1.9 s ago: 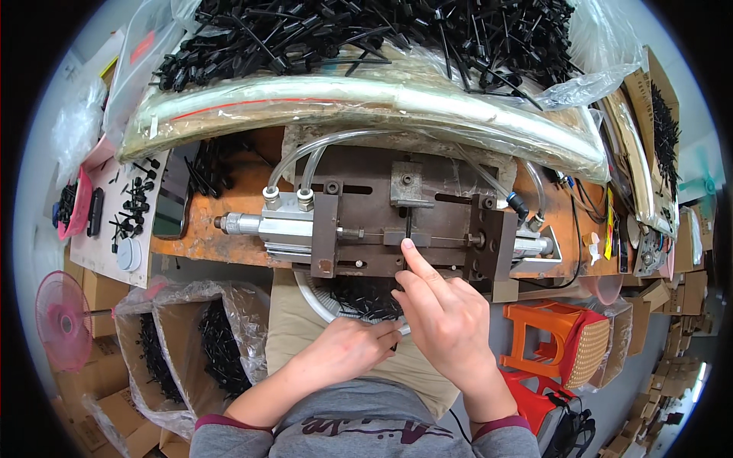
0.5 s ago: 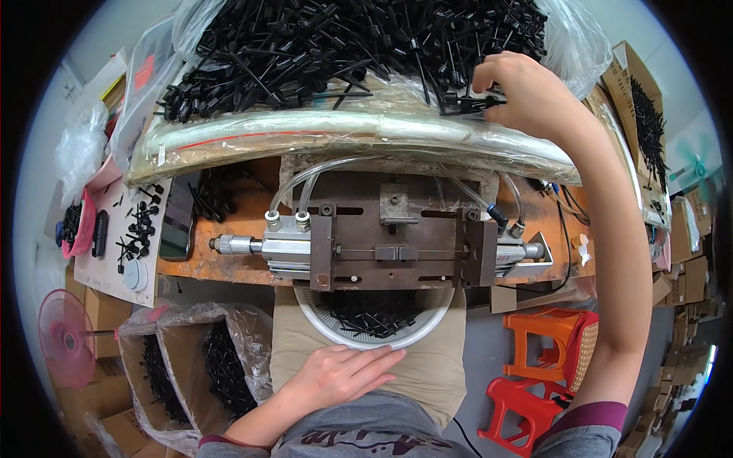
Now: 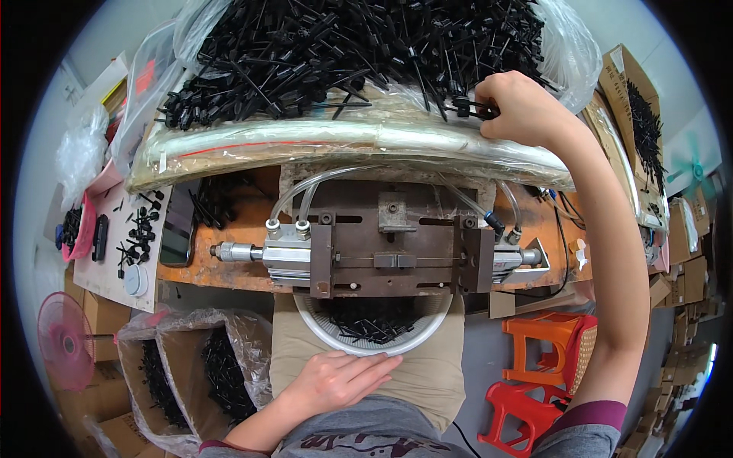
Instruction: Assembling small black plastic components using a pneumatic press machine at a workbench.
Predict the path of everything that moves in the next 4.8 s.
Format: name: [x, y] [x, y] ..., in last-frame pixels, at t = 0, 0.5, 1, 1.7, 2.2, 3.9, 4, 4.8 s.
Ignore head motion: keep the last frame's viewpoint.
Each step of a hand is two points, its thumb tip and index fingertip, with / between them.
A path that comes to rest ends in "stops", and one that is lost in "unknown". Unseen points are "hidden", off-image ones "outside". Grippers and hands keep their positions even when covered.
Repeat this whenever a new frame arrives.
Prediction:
black plastic stem with cap: hidden hidden [424, 291] [406, 301] [406, 298] [394, 363] [394, 363] [395, 264]
black plastic stem with cap: hidden [545, 114] [437, 304] [441, 305] [461, 317] [434, 300] [434, 300] [458, 304]
black plastic stem with cap: hidden hidden [441, 372] [461, 367] [487, 322] [451, 307] [451, 307] [476, 315]
left hand: [384, 376]/[398, 357] [387, 374]/[400, 358] [416, 346]/[416, 311] [392, 343]/[399, 327] [386, 344]/[398, 332] [385, 395]/[385, 376] [385, 395]/[386, 376] [383, 323]/[386, 307]
right hand: [493, 122]/[486, 102] [513, 118]/[520, 97] [424, 341]/[419, 323] [429, 345]/[430, 329] [450, 318]/[452, 307] [419, 321]/[415, 317] [419, 321]/[415, 317] [441, 313]/[437, 303]

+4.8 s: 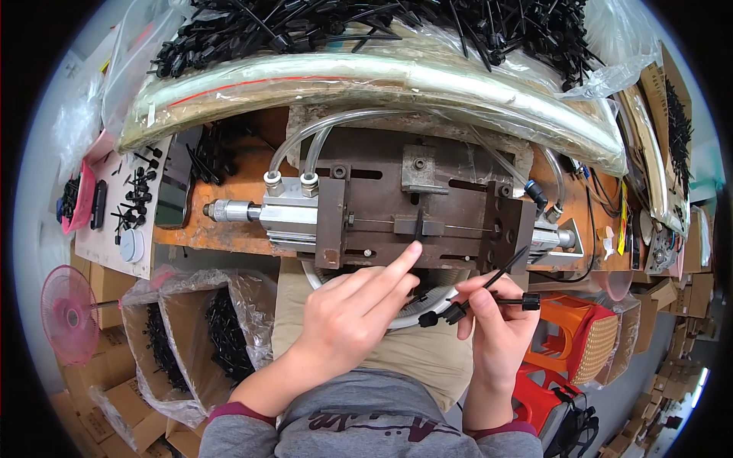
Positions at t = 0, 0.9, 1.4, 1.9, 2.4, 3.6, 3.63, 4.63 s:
black plastic stem with cap: [418, 232] [421, 220] [417, 256] hidden hidden hidden hidden hidden
black plastic stem with cap: [487, 286] [463, 297] [459, 295] [445, 309] [440, 318] [420, 223] [420, 223] hidden
black plastic stem with cap: [447, 313] [451, 334] [449, 333] [446, 332] [444, 334] [460, 320] [461, 322] [449, 319]
black plastic stem with cap: [506, 301] [488, 314] [478, 317] [496, 293] [497, 304] [512, 302] [512, 300] [486, 288]
left hand: [398, 299]/[403, 281] [405, 287]/[413, 271] [421, 354]/[432, 332] [408, 375]/[420, 358] [405, 376]/[415, 359] [408, 288]/[416, 268] [408, 288]/[416, 268] [416, 375]/[431, 357]
right hand: [467, 294]/[463, 283] [438, 315]/[444, 317] [433, 315]/[431, 315] [463, 288]/[443, 284] [455, 298]/[445, 290] [497, 305]/[486, 283] [498, 304]/[486, 283] [475, 290]/[449, 289]

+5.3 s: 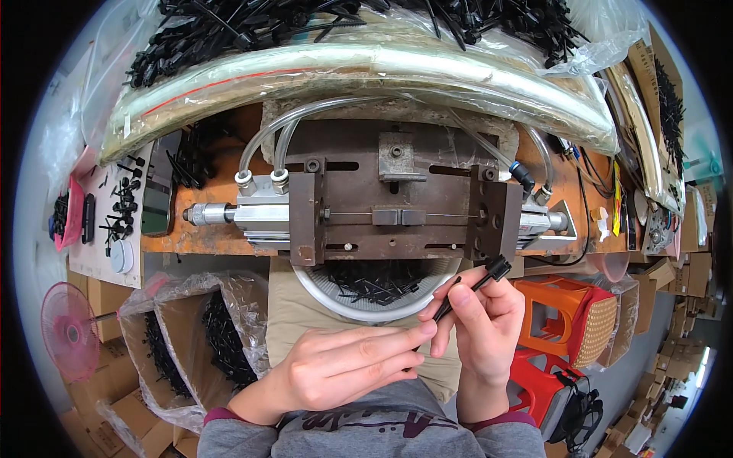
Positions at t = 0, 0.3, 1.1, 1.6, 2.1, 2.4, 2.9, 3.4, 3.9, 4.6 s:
black plastic stem with cap: [436, 316] [436, 316] [402, 217] [401, 210] [400, 219] hidden hidden hidden hidden hidden
black plastic stem with cap: [478, 284] [476, 285] [517, 300] [451, 291] [430, 272] [403, 232] [401, 209] [395, 237] hidden hidden
right hand: [456, 288]/[442, 290] [456, 289]/[439, 293] [590, 335]/[490, 274] [418, 350]/[439, 326] [416, 319]/[424, 302] [402, 289]/[407, 273] [400, 278]/[401, 265] [463, 130]/[479, 120] [446, 13]/outside [476, 44]/[466, 29]

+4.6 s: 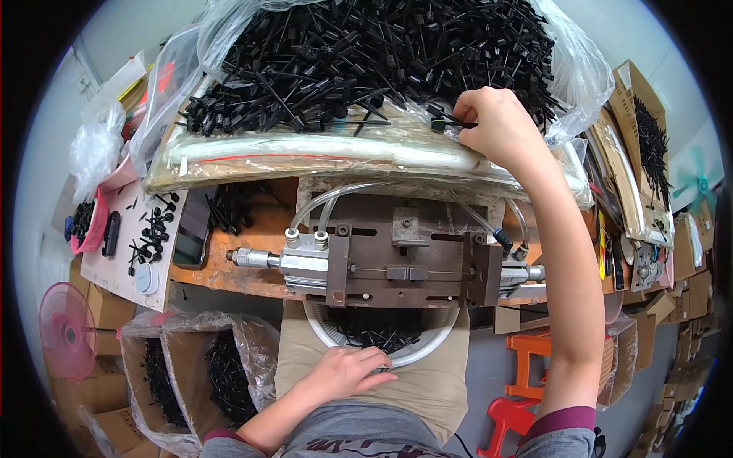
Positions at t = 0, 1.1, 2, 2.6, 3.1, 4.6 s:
black plastic stem with cap: hidden [414, 333] [407, 271] [408, 267] [407, 282] hidden
black plastic stem with cap: hidden [421, 331] [455, 336] [454, 340] [447, 340] [408, 269]
black plastic stem with cap: hidden [427, 343] [465, 344] [466, 350] [455, 355] [452, 319]
left hand: [392, 380]/[384, 367] [391, 369]/[393, 337] [396, 326]/[405, 311] [397, 324]/[405, 308] [414, 369]/[419, 348] [398, 325]/[404, 309]
right hand: [471, 130]/[464, 116] [424, 346]/[420, 310] [442, 324]/[450, 306] [442, 337]/[451, 324] [441, 344]/[443, 335] [425, 348]/[438, 338]

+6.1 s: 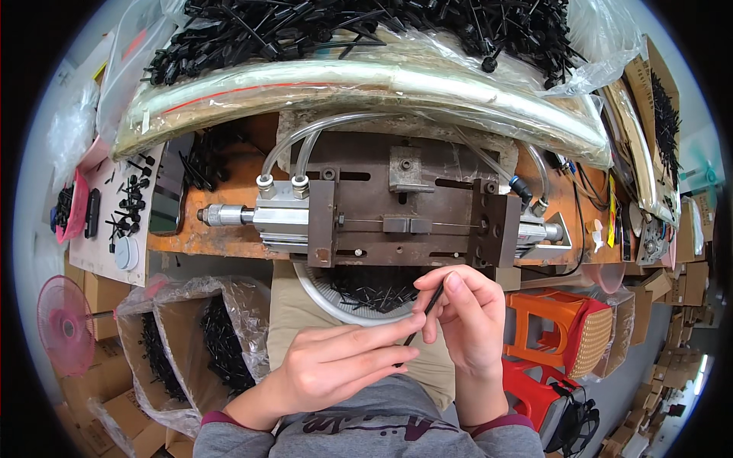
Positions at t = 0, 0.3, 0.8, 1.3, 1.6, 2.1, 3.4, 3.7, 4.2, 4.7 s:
black plastic stem with cap: [423, 317] [425, 319] [425, 311] [410, 223] [409, 217] [412, 219] hidden hidden hidden hidden
left hand: [396, 370]/[409, 349] [397, 370]/[408, 351] [398, 365]/[408, 344] [400, 291]/[403, 270] [399, 285]/[403, 266] [401, 282]/[403, 267] [386, 346]/[387, 332] [385, 339]/[385, 326] [385, 341]/[385, 327] [382, 335]/[383, 322]
right hand: [452, 278]/[418, 281] [453, 285]/[425, 290] [441, 288]/[418, 289] [474, 285]/[452, 285] [514, 246]/[496, 244] [450, 21]/outside [463, 57]/[472, 29] [491, 38]/[485, 19] [463, 58]/[442, 24] [451, 53]/[440, 8]

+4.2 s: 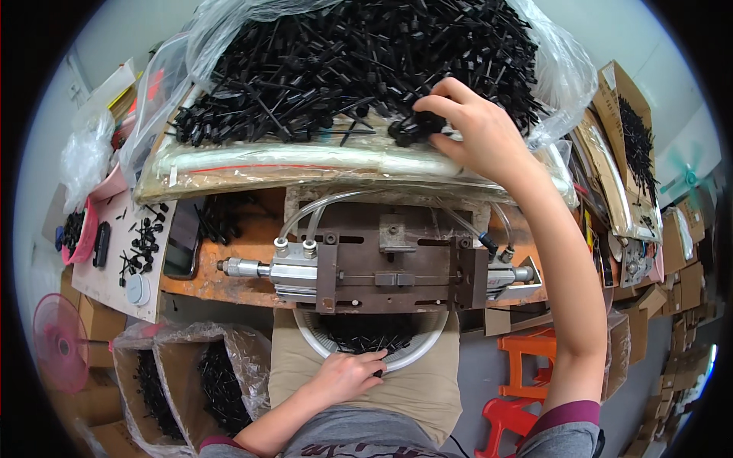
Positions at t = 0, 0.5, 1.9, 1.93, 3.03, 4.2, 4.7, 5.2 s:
black plastic stem with cap: hidden hidden hidden hidden [425, 315] [396, 273] [396, 274] hidden
black plastic stem with cap: hidden hidden hidden hidden [429, 300] [454, 313] [438, 331] [397, 315]
black plastic stem with cap: hidden hidden hidden hidden [428, 274] [465, 312] [450, 311] [478, 297]
left hand: [380, 382]/[380, 369] [377, 377]/[378, 365] [402, 380]/[414, 356] [403, 381]/[414, 357] [404, 367]/[409, 345] [393, 331]/[395, 313] [399, 335]/[405, 309] [395, 361]/[395, 340]
right hand: [439, 133]/[421, 106] [429, 129]/[419, 90] [481, 102]/[476, 104] [483, 101]/[479, 103] [432, 285]/[421, 274] [468, 307]/[466, 295] [447, 328]/[445, 315] [479, 301]/[491, 257]

